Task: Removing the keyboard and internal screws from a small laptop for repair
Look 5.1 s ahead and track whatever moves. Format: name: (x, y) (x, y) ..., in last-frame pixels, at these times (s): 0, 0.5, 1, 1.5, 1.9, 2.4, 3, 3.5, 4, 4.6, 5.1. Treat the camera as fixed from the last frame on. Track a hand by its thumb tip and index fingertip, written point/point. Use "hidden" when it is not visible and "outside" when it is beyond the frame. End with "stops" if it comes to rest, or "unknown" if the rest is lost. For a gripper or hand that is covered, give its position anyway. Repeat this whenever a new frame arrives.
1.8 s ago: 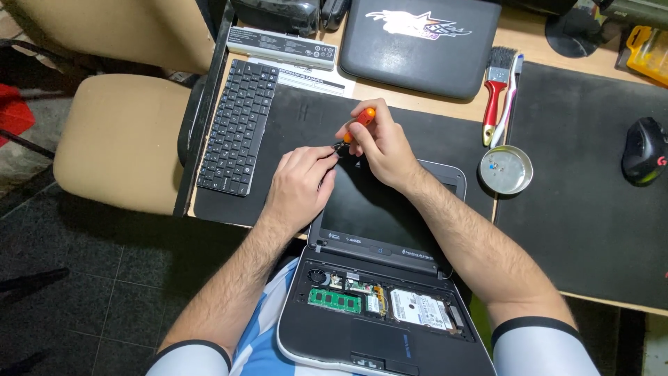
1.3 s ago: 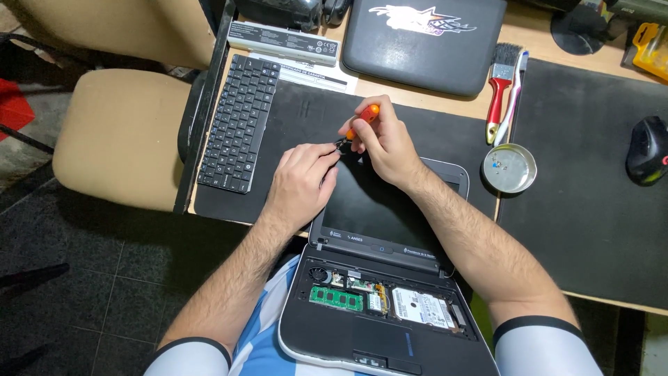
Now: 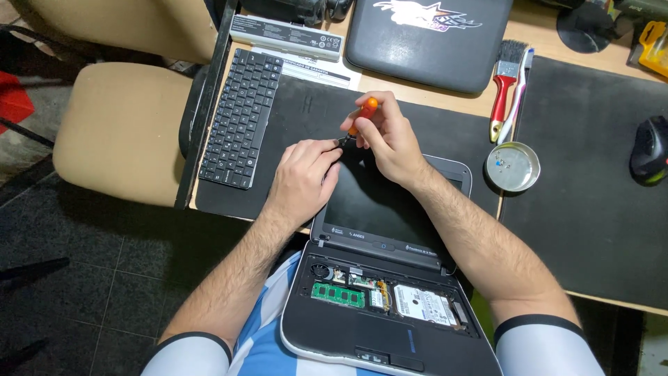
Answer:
orange and red screwdriver: (362, 117) (401, 115) (572, 149) (569, 160) (512, 156) (496, 162) (493, 165) (497, 162) (497, 167) (494, 166) (501, 165)
right hand: (360, 118)/(359, 105) (405, 111)/(405, 96) (551, 143)/(550, 147) (546, 151)/(542, 156) (490, 159)/(542, 131) (472, 160)/(510, 144) (508, 158)/(498, 155) (530, 149)/(506, 142) (512, 161)/(508, 152) (518, 160)/(502, 148) (493, 159)/(503, 149)

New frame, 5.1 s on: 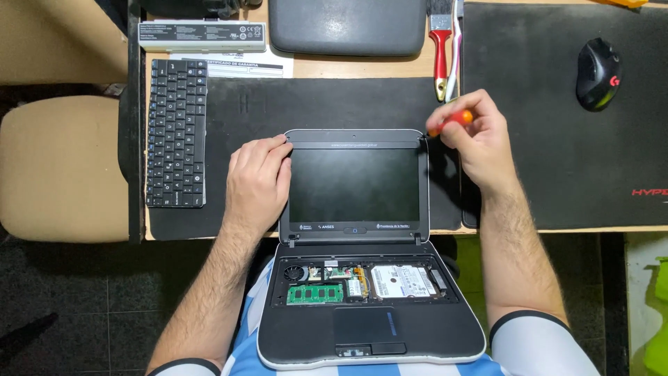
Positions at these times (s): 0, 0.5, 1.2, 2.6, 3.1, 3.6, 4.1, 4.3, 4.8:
orange and red screwdriver: (451, 123) (436, 124) (445, 123) (518, 116) (446, 210) (439, 227) stops
left hand: (286, 158)/(290, 148) (287, 158)/(290, 148) (287, 158)/(290, 148) (285, 180)/(289, 151) (286, 193)/(287, 169) stops
right hand: (442, 119)/(449, 107) (437, 125)/(445, 109) (432, 127)/(447, 106) (500, 112)/(493, 120) (428, 217)/(459, 186) (421, 230)/(446, 217) (452, 242)/(448, 218) (449, 241)/(446, 226) (457, 228)/(429, 210)

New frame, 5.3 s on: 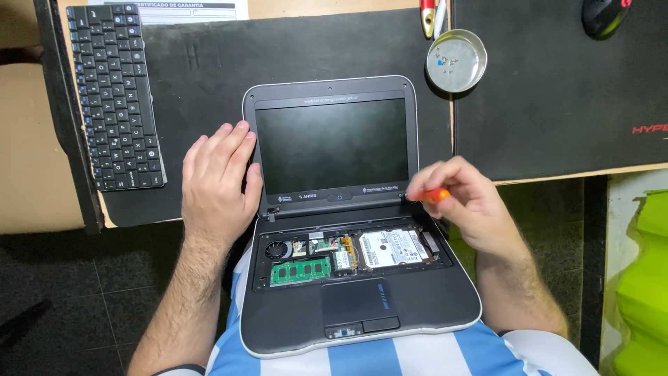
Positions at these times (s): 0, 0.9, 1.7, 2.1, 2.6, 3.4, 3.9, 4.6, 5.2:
orange and red screwdriver: (429, 195) (430, 190) (432, 183) (439, 174) (431, 180) (423, 191) (439, 182) (431, 181) (430, 182)
right hand: (441, 199)/(430, 187) (450, 193)/(428, 173) (419, 185)/(427, 173) (446, 171)/(435, 145) (436, 182)/(426, 153) (434, 194)/(413, 175) (439, 187)/(441, 165) (429, 184)/(431, 165) (427, 184)/(428, 165)

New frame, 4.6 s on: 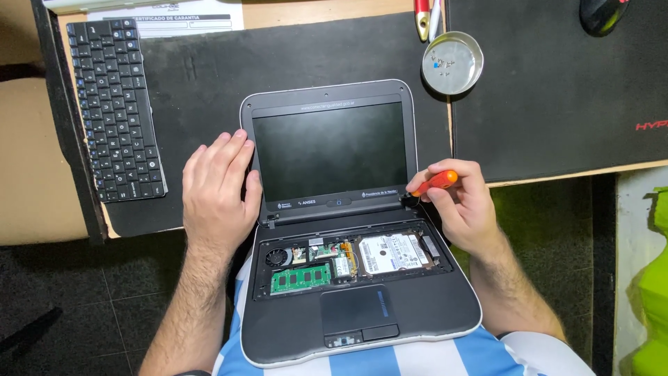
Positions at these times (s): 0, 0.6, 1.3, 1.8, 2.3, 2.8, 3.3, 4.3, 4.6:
orange and red screwdriver: (432, 184) (431, 185) (433, 183) (432, 205) (426, 186) (429, 183) stops
right hand: (430, 187)/(431, 168) (428, 186)/(429, 168) (433, 185)/(433, 165) (429, 219)/(435, 195) (431, 192)/(413, 173) (437, 185)/(417, 166) (438, 186)/(417, 167) (440, 188)/(420, 167) (443, 189)/(423, 167)

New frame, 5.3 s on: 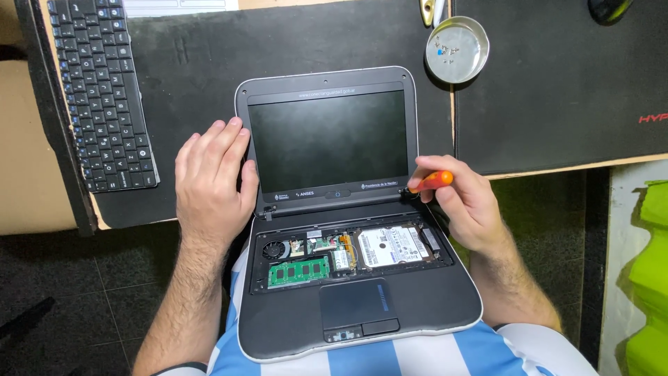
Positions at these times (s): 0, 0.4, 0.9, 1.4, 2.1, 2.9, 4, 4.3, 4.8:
right hand: (439, 189)/(417, 163) (448, 190)/(419, 184) (448, 210)/(434, 171) (457, 181)/(438, 168) (445, 188)/(427, 175) (445, 189)/(425, 173) (419, 200)/(422, 173) (443, 182)/(434, 159) (430, 181)/(424, 161)

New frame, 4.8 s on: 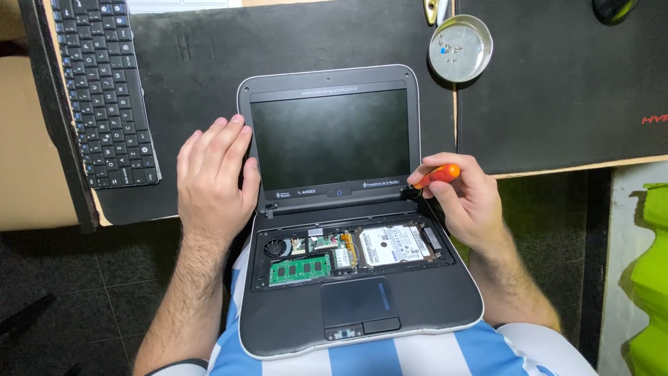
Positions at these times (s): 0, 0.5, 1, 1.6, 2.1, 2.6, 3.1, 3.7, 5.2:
orange and red screwdriver: (435, 178) (436, 176) (435, 177) (435, 177) (435, 177) (434, 183) (434, 179) (443, 164) (445, 160)
right hand: (432, 181)/(426, 161) (433, 180)/(427, 160) (433, 181)/(427, 162) (432, 181)/(426, 161) (430, 181)/(426, 161) (442, 188)/(419, 162) (423, 196)/(431, 153) (436, 160)/(457, 134) (428, 159)/(454, 135)

